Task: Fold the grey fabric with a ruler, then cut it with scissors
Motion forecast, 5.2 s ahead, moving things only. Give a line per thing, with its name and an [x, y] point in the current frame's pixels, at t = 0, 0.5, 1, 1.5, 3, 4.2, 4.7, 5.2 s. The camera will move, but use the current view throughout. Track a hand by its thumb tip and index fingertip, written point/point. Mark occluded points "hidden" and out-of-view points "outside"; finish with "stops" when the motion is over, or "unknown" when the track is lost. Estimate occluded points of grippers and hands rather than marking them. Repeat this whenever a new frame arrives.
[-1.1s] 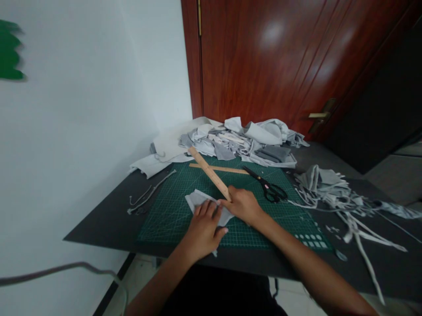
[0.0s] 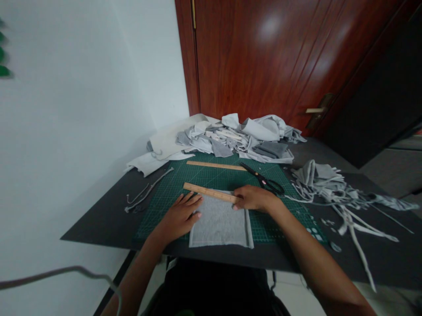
wooden ruler: [218, 195] [217, 196] [217, 200] [218, 207] [218, 199] stops
left hand: [197, 214]/[204, 201] [195, 205]/[197, 197] [191, 202]/[193, 196] [199, 209]/[203, 206] [179, 202]/[187, 193] [182, 201]/[186, 199] [182, 201]/[184, 200] [187, 202]/[187, 198]
right hand: [235, 208]/[238, 205] [233, 205]/[234, 201] [231, 207]/[233, 203] [229, 219]/[231, 209] [244, 202]/[242, 197] [248, 208]/[241, 199] [249, 204]/[247, 200] [239, 203]/[238, 199]

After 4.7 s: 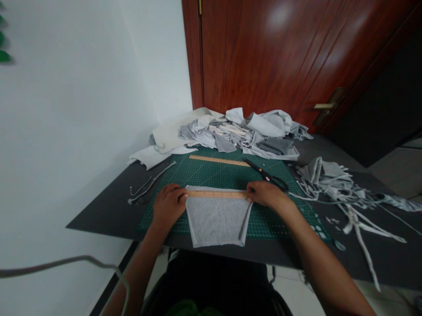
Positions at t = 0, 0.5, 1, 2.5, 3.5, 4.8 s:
grey fabric piece: [218, 219] [219, 219] [219, 228] [219, 227] [220, 227] [224, 229]
wooden ruler: [222, 195] [220, 195] [224, 203] stops
left hand: [184, 194]/[186, 193] [189, 196]/[189, 191] [189, 200]/[188, 198] [191, 199]/[196, 198] [193, 201]/[196, 199] [191, 207]/[194, 192]
right hand: [251, 199]/[249, 195] [241, 198]/[240, 194] [254, 213]/[254, 206] [248, 211]/[246, 204] [254, 210]/[253, 203] [259, 210]/[259, 206]

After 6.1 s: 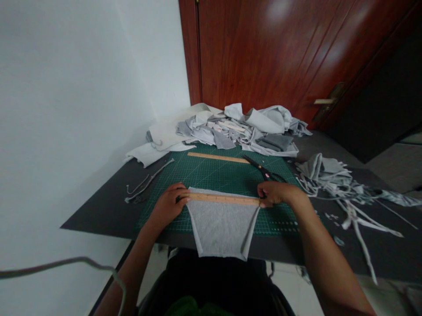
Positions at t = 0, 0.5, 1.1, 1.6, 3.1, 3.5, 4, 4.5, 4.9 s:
left hand: [188, 198]/[191, 195] [188, 198]/[190, 196] [188, 198]/[191, 195] [188, 198]/[191, 196] [186, 197]/[190, 192] [219, 223]/[223, 197] [225, 239]/[223, 206] [238, 239]/[223, 206] [241, 248]/[223, 205]
right hand: [266, 207]/[261, 200] [266, 208]/[263, 201] [266, 205]/[261, 199] [265, 205]/[260, 200] [229, 200]/[227, 203] [229, 200]/[227, 202] [228, 204]/[225, 205] [226, 206]/[227, 205] [227, 209]/[228, 207]

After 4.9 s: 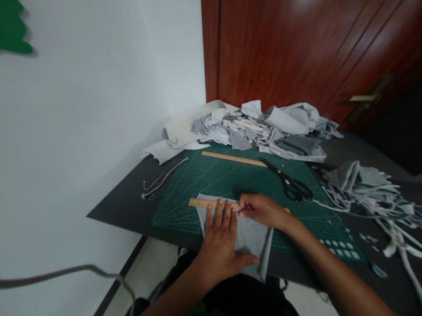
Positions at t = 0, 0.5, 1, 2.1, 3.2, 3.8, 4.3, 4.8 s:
pink tailor's chalk: hidden [265, 181] [258, 181] [198, 238] [197, 201] [214, 201] [232, 202] [205, 198]
left hand: [255, 258]/[237, 209] [258, 262]/[237, 209] [261, 265]/[238, 208] [252, 247]/[239, 212] [261, 264]/[237, 213] stops
right hand: [241, 214]/[243, 212] [262, 176]/[262, 180] [253, 179]/[254, 180] [201, 230]/[195, 235] [202, 199]/[200, 202] [219, 201]/[219, 205] [235, 202]/[234, 204] [209, 198]/[207, 201]

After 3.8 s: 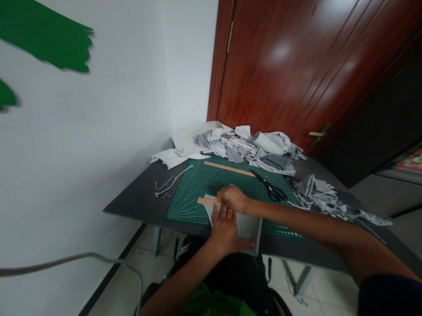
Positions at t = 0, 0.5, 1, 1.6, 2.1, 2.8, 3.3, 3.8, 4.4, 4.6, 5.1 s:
grey fabric piece: [241, 226] [241, 226] [241, 226] [241, 226] [241, 226] [241, 226] [241, 226] [241, 226] [241, 226] [241, 226] [231, 216]
wooden ruler: [234, 205] [237, 206] [236, 207] [235, 205] [235, 203] [242, 203] [244, 204] [245, 201] [244, 193] [243, 189] [243, 185]
pink tailor's chalk: [219, 199] [232, 200] [211, 197] [208, 197] [224, 198] [248, 200] [266, 203] [251, 186] [247, 184] stops
left hand: [255, 246]/[237, 207] [255, 244]/[235, 207] [254, 246]/[236, 208] [254, 245]/[236, 208] [255, 244]/[235, 206] [254, 243]/[235, 206] [252, 243]/[235, 206] [251, 236]/[236, 207] [248, 240]/[241, 211] [246, 236]/[237, 208] [238, 223]/[232, 203]
right hand: [221, 200]/[221, 204] [233, 201]/[232, 203] [213, 198]/[211, 200] [212, 199]/[211, 202] [227, 200]/[226, 203] [251, 201]/[250, 206] [271, 205]/[268, 209] [250, 186]/[250, 187] [252, 193]/[252, 191] [251, 204]/[251, 199] [248, 198]/[249, 198]

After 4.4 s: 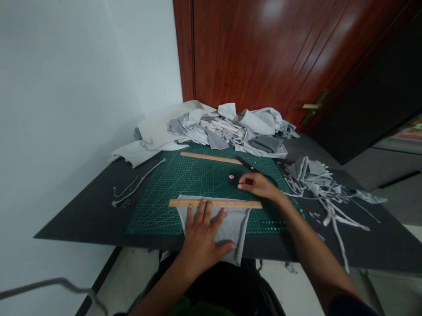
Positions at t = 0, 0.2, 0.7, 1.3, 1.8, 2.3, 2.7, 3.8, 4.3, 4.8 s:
grey fabric piece: [222, 228] [222, 228] [211, 221] [200, 212] [193, 208] [192, 202] [212, 200] [202, 200] [201, 201] [205, 207]
wooden ruler: [216, 204] [212, 202] [210, 191] [235, 165] [236, 172] stops
black scissors: [256, 171] [256, 171] [256, 171] [256, 171] [254, 172] [258, 171] [248, 172] [231, 187] [221, 196] [222, 196]
left hand: [232, 247]/[224, 211] [229, 242]/[219, 209] [221, 228]/[213, 203] [215, 212]/[202, 194] [188, 204]/[191, 197] [210, 220]/[205, 204] [230, 215]/[216, 197] [216, 215]/[210, 218] [218, 218]/[221, 220] [227, 238]/[232, 242]
right hand: [237, 188]/[237, 185] [236, 202]/[236, 194] [233, 195]/[234, 194] [246, 176]/[242, 172] [258, 184]/[255, 174] [257, 166]/[257, 170] [249, 169]/[244, 173] [235, 190]/[233, 191] [225, 203]/[219, 196] [223, 202]/[220, 196]

